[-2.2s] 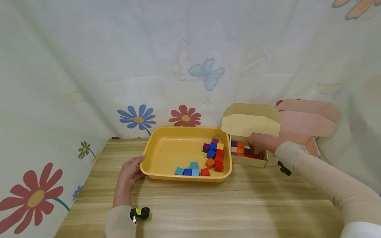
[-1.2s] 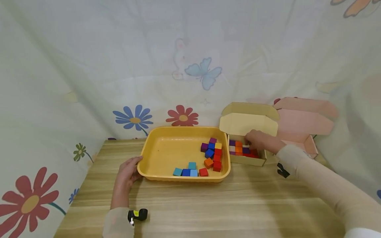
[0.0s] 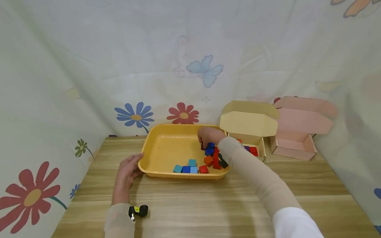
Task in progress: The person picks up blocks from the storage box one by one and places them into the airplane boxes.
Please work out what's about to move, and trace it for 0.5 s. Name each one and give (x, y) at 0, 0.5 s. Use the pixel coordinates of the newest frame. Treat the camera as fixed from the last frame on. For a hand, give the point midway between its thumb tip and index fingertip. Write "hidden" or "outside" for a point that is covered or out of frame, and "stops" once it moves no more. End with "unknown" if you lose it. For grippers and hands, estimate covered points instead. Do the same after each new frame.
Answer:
dark purple block: (204, 146) (211, 133)
right hand: (199, 145) (206, 133)

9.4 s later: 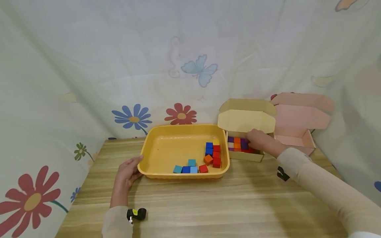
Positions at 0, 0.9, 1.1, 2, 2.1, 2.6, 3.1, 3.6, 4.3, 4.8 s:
teal block: (177, 170) (177, 170) (177, 170) (180, 169) (180, 168) (194, 152) (221, 143) (246, 138) (287, 135) (289, 135)
right hand: (243, 143) (191, 161) (181, 166) (177, 170) (176, 169) (188, 154) (214, 145) (238, 140) (276, 137) (280, 135)

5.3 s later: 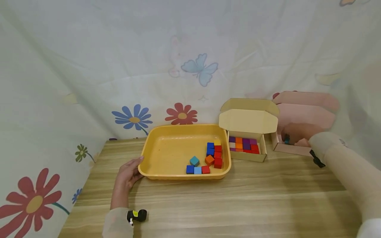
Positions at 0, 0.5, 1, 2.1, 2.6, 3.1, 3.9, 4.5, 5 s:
teal block: (286, 139) (283, 154) (283, 152) (297, 164) (291, 159) (285, 160) (295, 178) (286, 167) (281, 157)
pink cardboard box: (301, 124) (303, 139) (306, 145) (313, 146) (315, 148) (313, 149) (314, 156) (312, 153) (302, 145)
right hand: (281, 142) (274, 158) (272, 154) (286, 165) (279, 159) (277, 162) (288, 180) (277, 169) (270, 157)

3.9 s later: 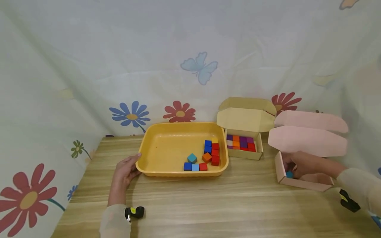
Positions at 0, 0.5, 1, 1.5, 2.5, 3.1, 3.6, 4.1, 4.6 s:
teal block: (290, 173) (281, 162) (277, 153) (273, 149) (267, 146) stops
teal block: (192, 158) (192, 158) (192, 158) (192, 158) (192, 158) (192, 158) (190, 158) (195, 149) (220, 137)
pink cardboard box: (307, 151) (305, 148) (296, 141) (295, 140) (286, 135) stops
right hand: (282, 175) (273, 164) (266, 153) (264, 149) (244, 133) (190, 153) (187, 161) (191, 151) (215, 139)

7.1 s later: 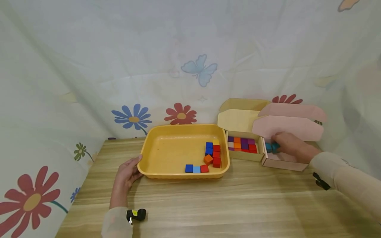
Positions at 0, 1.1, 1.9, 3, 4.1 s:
right hand: (267, 148) (264, 147) (260, 145) (194, 154) (185, 172)

